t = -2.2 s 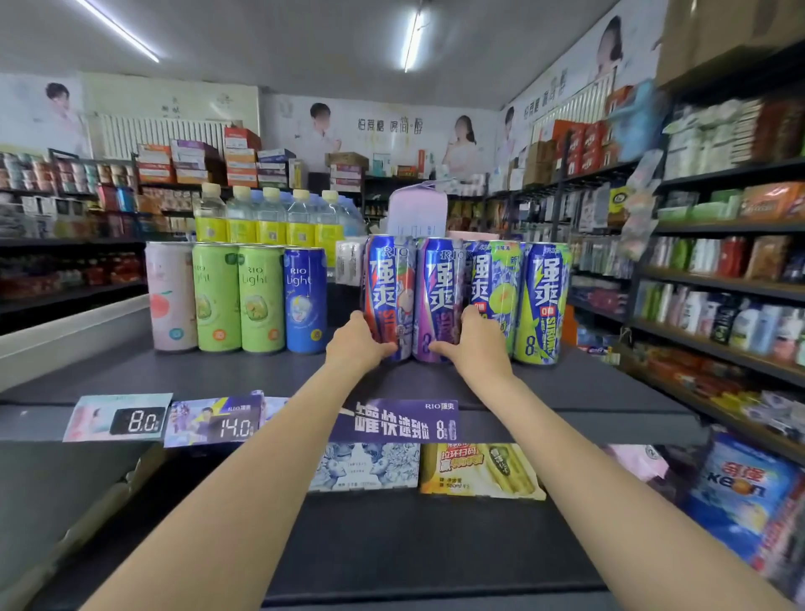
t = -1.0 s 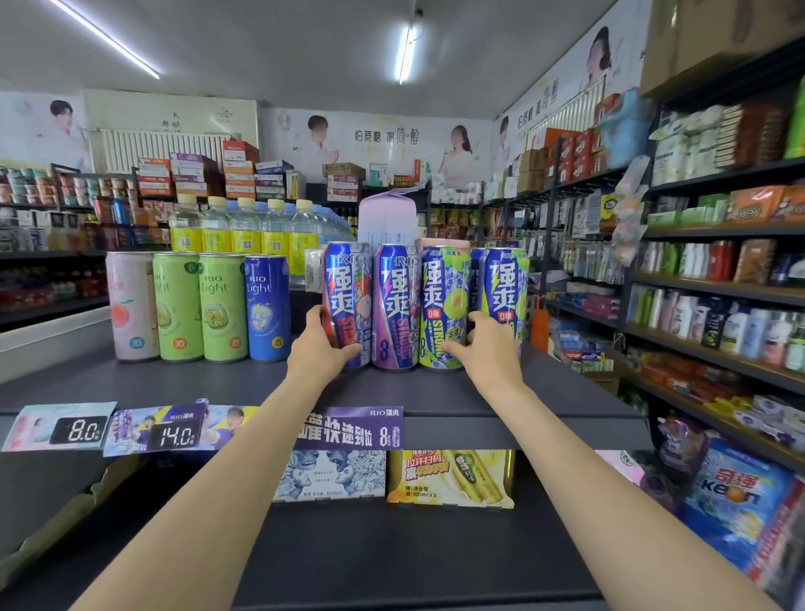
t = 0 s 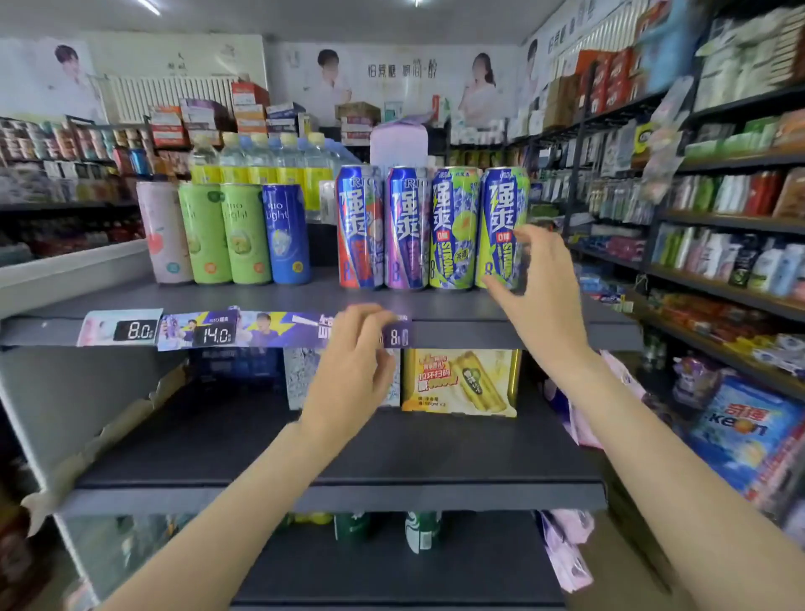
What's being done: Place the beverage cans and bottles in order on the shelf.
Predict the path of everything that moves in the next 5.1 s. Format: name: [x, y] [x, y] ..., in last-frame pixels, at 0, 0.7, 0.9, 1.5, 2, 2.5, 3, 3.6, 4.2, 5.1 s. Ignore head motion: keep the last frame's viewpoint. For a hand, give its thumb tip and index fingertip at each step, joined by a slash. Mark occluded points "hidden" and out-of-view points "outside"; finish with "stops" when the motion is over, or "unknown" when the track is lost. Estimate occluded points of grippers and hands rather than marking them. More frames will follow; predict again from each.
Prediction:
white lion-print beer multipack: [308, 378] [308, 378] [308, 378] [308, 378] [328, 375] [339, 370] [342, 368] [345, 383] stops
tall green Snow beer can: [351, 525] [351, 525] [351, 525] [351, 525] [351, 525] [351, 525] [351, 525] [351, 525] [351, 507] [393, 515]
left hand: [378, 344]/[394, 313] [426, 427]/[414, 394] [431, 422]/[420, 389] [438, 419]/[430, 387] [315, 413]/[289, 388] [324, 410]/[298, 376] [316, 421]/[293, 389] [335, 545]/[311, 512] [365, 526]/[329, 483] [401, 539]/[388, 493]
right hand: [486, 275]/[514, 232] [469, 413]/[499, 385] [476, 408]/[505, 381] [488, 409]/[511, 379] [385, 411]/[399, 372] [400, 412]/[409, 370] [398, 412]/[408, 369] [400, 567]/[425, 523] [401, 544]/[430, 493] [422, 513]/[468, 484]

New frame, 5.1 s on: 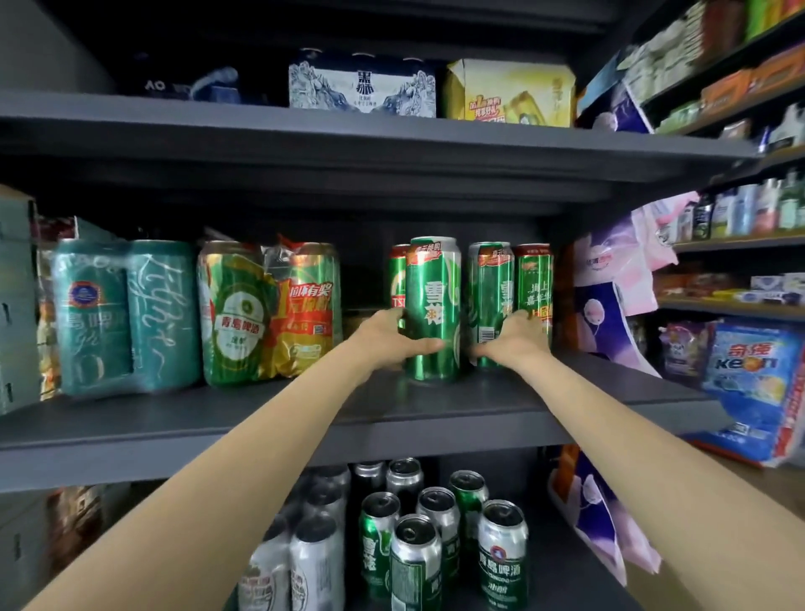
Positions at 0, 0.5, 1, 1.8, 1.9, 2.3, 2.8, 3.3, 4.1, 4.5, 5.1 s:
tall green Snow beer can: [433, 307] [459, 307] stops
tall green Snow beer can: [491, 304] [507, 299] stops
tall red-topped Tsingtao can: [398, 290] [398, 290] [398, 290] [398, 290] [415, 301] stops
tall red-topped Tsingtao can: [533, 295] [539, 301] [556, 305] [384, 309] [375, 310] [369, 305] stops
left hand: [448, 340]/[415, 312] [469, 336]/[422, 295] [468, 355]/[427, 302] [380, 295]/[361, 286] [388, 315]/[361, 290] [368, 326]/[341, 302] [395, 339]/[381, 252] [385, 350]/[367, 257] [470, 365]/[479, 326] [466, 366]/[475, 326] [468, 366]/[467, 326]
right hand: [463, 347]/[520, 309] [526, 309]/[553, 295] [536, 340]/[565, 319] [397, 354]/[418, 317] [382, 353]/[402, 328] [370, 359]/[397, 338] [451, 318]/[483, 258] [463, 338]/[514, 263] [501, 360]/[521, 325] [497, 357]/[533, 329] [497, 348]/[528, 335]

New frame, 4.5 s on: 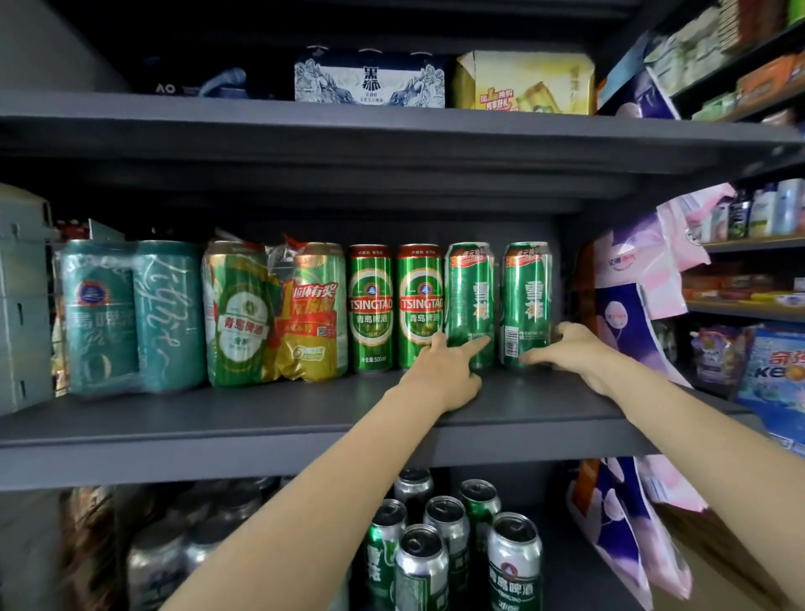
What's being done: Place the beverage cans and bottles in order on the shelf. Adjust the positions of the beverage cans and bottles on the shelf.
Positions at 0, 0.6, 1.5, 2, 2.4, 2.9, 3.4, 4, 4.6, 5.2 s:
short silver-green Tsingtao can: [421, 569] [421, 569] [421, 569] [421, 569] [421, 569] [421, 569] [421, 569] [421, 569] [421, 569] [419, 589]
short green Snow beer can: [385, 548] [385, 548] [385, 548] [385, 548] [385, 548] [385, 548] [385, 548] [385, 548] [381, 560] [375, 576]
left hand: [474, 372]/[485, 330] [477, 372]/[476, 330] [259, 346]/[211, 300] [221, 363]/[180, 285] [250, 348]/[186, 283] [246, 334]/[185, 272] [225, 339]/[187, 276] [321, 348]/[330, 273] [363, 558]/[385, 533] [375, 563]/[376, 499]
right hand: [509, 363]/[548, 333] [509, 353]/[543, 339] [367, 348]/[366, 268] [317, 361]/[298, 264] [293, 360]/[282, 268] [299, 363]/[290, 263] [340, 364]/[339, 270] [430, 349]/[419, 269] [427, 520]/[428, 448] outside/[408, 541]

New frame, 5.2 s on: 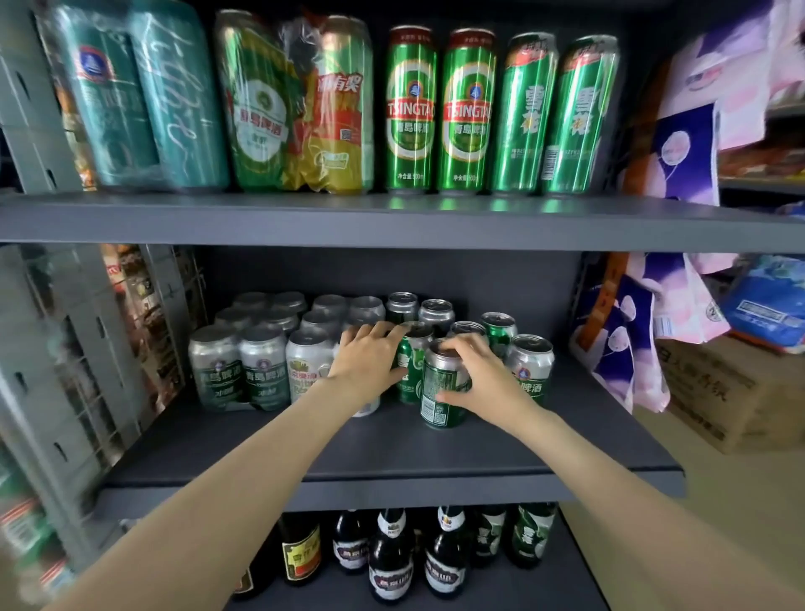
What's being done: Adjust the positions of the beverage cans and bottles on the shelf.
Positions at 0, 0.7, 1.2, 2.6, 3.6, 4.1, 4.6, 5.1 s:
short silver-green Tsingtao can: [443, 384] [451, 383] [434, 384] [404, 370] [402, 364] stops
short silver-green Tsingtao can: [468, 340] [468, 340] [468, 340] [468, 340] [463, 359] [448, 368] stops
short green Snow beer can: [413, 362] [409, 352] [405, 319] stops
left hand: [407, 362]/[407, 315] [385, 336]/[402, 300] [389, 354]/[379, 318] [408, 367]/[398, 322] [406, 363]/[397, 320] [404, 361]/[400, 317] [409, 356]/[400, 313] [409, 355]/[401, 315]
right hand: [435, 393]/[437, 346] [443, 381]/[449, 349] [439, 396]/[434, 342] [434, 325]/[408, 311] [470, 361]/[448, 323] [449, 370]/[449, 332] [441, 313]/[442, 300] [439, 326]/[440, 315]

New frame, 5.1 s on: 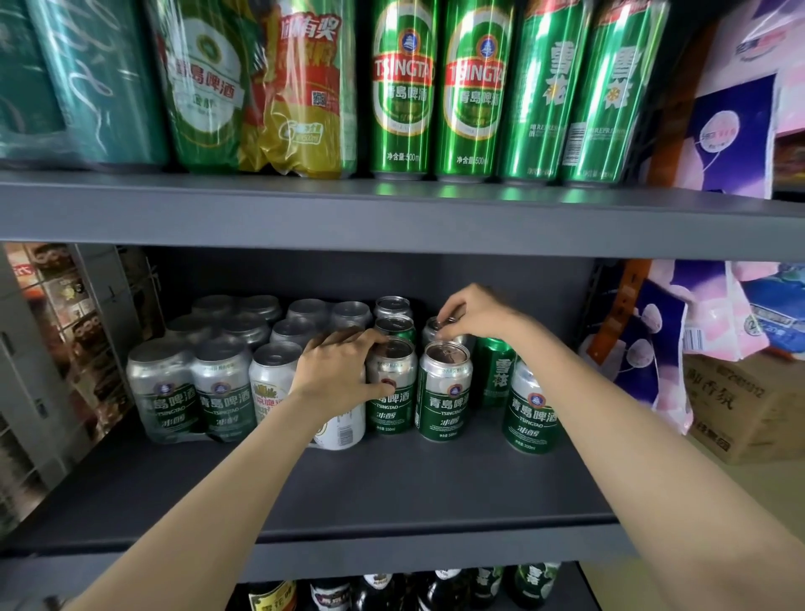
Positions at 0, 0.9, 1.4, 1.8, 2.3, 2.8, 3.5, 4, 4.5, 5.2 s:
short silver-green Tsingtao can: [443, 391] [443, 393] [442, 393] [445, 334] stops
short silver-green Tsingtao can: [533, 407] [518, 411] [511, 411] [511, 411] [511, 411] [517, 408] [479, 396] [449, 389] [458, 388] [458, 388]
short silver-green Tsingtao can: [443, 335] [445, 335] [445, 335] [449, 334] [505, 346] [533, 354] [533, 354] [533, 354] [513, 374] [489, 359]
short green Snow beer can: [496, 368] [496, 368] [508, 343] [525, 345] [571, 368] [603, 383] stops
left hand: [398, 377]/[389, 326] [444, 394]/[433, 328] [450, 375]/[446, 332] [465, 319]/[452, 309] [522, 352]/[509, 326] [486, 340]/[483, 323] [437, 341]/[434, 306] [424, 397]/[418, 322] [445, 394]/[443, 326] [444, 394]/[441, 327]
right hand: [434, 338]/[436, 325] [505, 409]/[496, 356] [464, 344]/[458, 322] [508, 358]/[497, 324] [542, 369]/[550, 335] [522, 393]/[518, 350] [474, 405]/[463, 352] [451, 402]/[441, 339] [520, 384]/[512, 335] [478, 374]/[488, 333]

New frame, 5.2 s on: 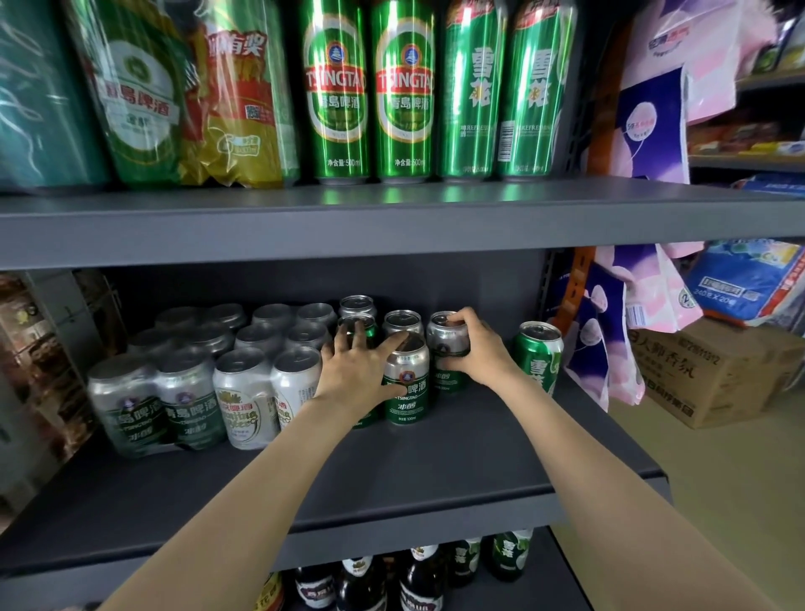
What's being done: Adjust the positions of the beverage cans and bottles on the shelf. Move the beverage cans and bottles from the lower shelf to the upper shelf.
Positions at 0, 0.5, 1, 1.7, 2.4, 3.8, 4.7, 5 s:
short silver-green Tsingtao can: [362, 388] [362, 388] [362, 388] [362, 388] [355, 384] [351, 405] [307, 437] [309, 434]
short silver-green Tsingtao can: [402, 328] [402, 328] [402, 328] [488, 368] [496, 371] [492, 354] stops
short silver-green Tsingtao can: [448, 349] [455, 390] [449, 401] [449, 401] [449, 401] [426, 409] [399, 370] [399, 370]
short green Snow beer can: [357, 331] [357, 331] [357, 331] [357, 331] [357, 331] [357, 331] [356, 357] [359, 370]
left hand: [405, 385]/[400, 322] [405, 384]/[399, 321] [381, 374]/[402, 321] [381, 377]/[402, 321] [342, 364]/[368, 319] [368, 385]/[344, 374] [310, 414]/[297, 389] [317, 410]/[303, 384]
right hand: [439, 364]/[447, 324] [450, 404]/[456, 354] [413, 326]/[410, 306] [469, 341]/[471, 330] [484, 340]/[478, 336] [420, 417]/[418, 367] [340, 351]/[343, 321] [330, 363]/[343, 318]

